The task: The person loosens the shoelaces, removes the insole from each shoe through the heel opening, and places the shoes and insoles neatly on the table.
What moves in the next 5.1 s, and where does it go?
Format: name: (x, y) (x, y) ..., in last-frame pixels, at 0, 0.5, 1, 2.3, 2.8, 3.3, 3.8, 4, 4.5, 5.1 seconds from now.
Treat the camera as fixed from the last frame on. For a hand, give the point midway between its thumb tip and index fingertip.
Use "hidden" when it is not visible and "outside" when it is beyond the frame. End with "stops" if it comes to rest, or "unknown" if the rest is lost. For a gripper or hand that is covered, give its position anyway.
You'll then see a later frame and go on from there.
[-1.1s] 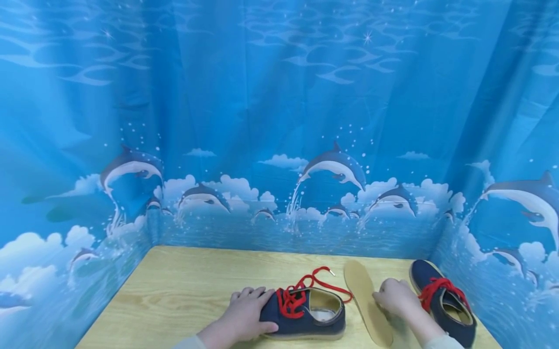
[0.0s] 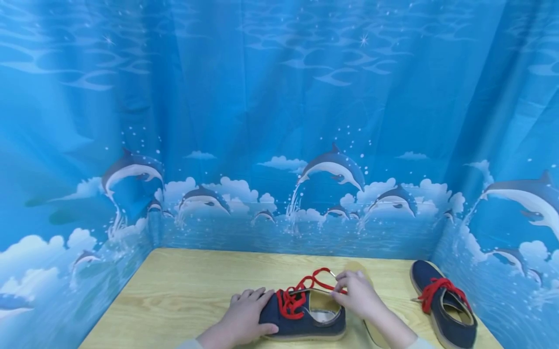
navy sneaker with red laces: (301, 313) (299, 314) (298, 312) (296, 310) (291, 309) (288, 307) stops
left hand: (277, 310) (277, 305) (277, 298) (275, 284) (281, 276) (285, 273) (285, 270) (285, 269) (275, 266) (285, 276)
right hand: (332, 298) (335, 305) (336, 317) (321, 315) (316, 320) (306, 322) (302, 319) (302, 319) (308, 313) (317, 305)

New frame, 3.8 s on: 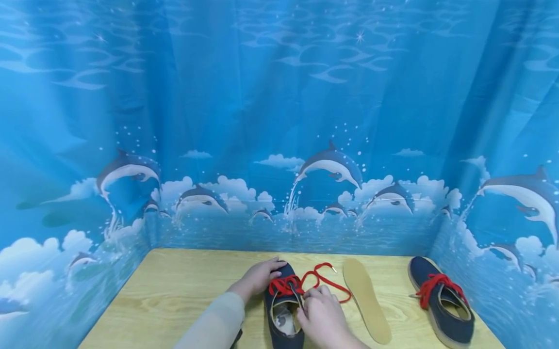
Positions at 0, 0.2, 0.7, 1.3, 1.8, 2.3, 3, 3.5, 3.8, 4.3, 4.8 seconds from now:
navy sneaker with red laces: (285, 304) (285, 305) (284, 304) (284, 304) (284, 304) (282, 304) (275, 302) (251, 300) (234, 299) (206, 297) (184, 298)
left hand: (284, 268) (284, 268) (274, 264) (284, 275) (301, 287) (310, 296) (293, 302) (266, 296) (249, 293) (220, 291) (200, 292)
right hand: (301, 317) (301, 318) (307, 311) (316, 303) (328, 295) (340, 289) (360, 283) (374, 277) (381, 276) (391, 271) (405, 271)

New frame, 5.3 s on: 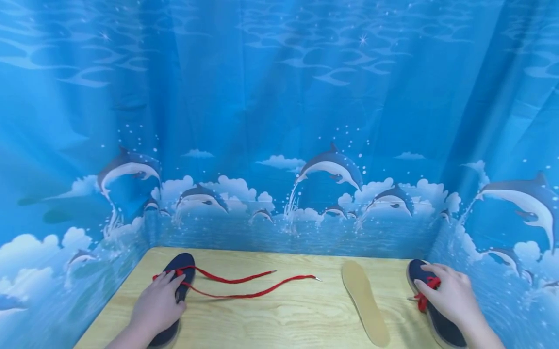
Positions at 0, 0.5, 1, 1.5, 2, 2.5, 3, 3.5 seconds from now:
navy sneaker with red laces: (168, 298) (157, 297) (148, 297) (144, 294) stops
left hand: (183, 291) (172, 292) (162, 290) (158, 285) (157, 283) (158, 282) (168, 279) (191, 284)
right hand: (417, 274) (422, 275) (426, 277) (427, 279) (430, 284) stops

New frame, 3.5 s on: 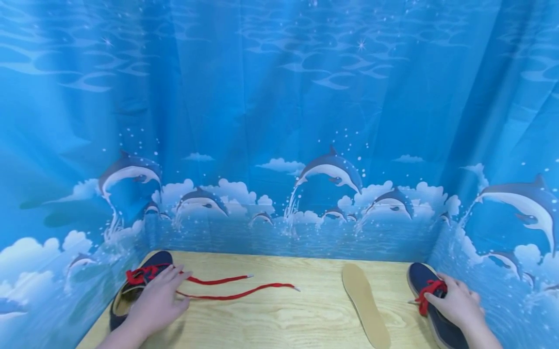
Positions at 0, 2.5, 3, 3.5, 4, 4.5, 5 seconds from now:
navy sneaker with red laces: (440, 305) hidden hidden hidden (419, 300) (409, 298) (395, 296)
left hand: (191, 287) (252, 300) (260, 300) (271, 299) (284, 296) (298, 294) (312, 292)

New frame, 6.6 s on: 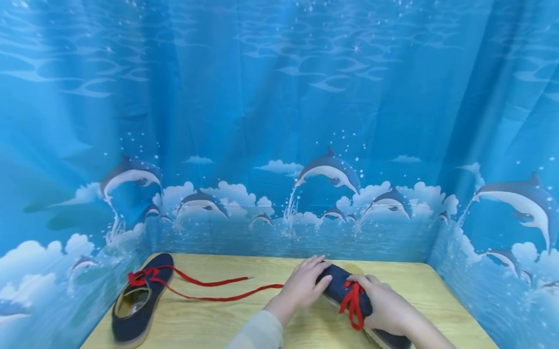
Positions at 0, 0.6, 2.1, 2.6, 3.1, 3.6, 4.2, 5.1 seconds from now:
navy sneaker with red laces: (361, 303) (350, 304) (310, 324) (304, 326) (303, 327) (303, 326) (302, 327) (294, 327)
left hand: (332, 269) (324, 276) (285, 321) (278, 325) (276, 327) (279, 327) (279, 329) (268, 330)
right hand: (352, 303) (343, 306) (304, 331) (298, 334) (296, 335) (305, 326) (326, 328) (315, 325)

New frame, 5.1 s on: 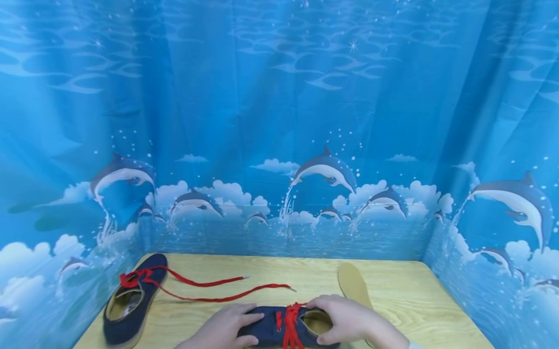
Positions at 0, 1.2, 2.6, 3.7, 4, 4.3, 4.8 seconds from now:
right hand: (311, 325) (285, 308) (303, 252) (308, 286) (298, 297) (295, 307) (299, 291)

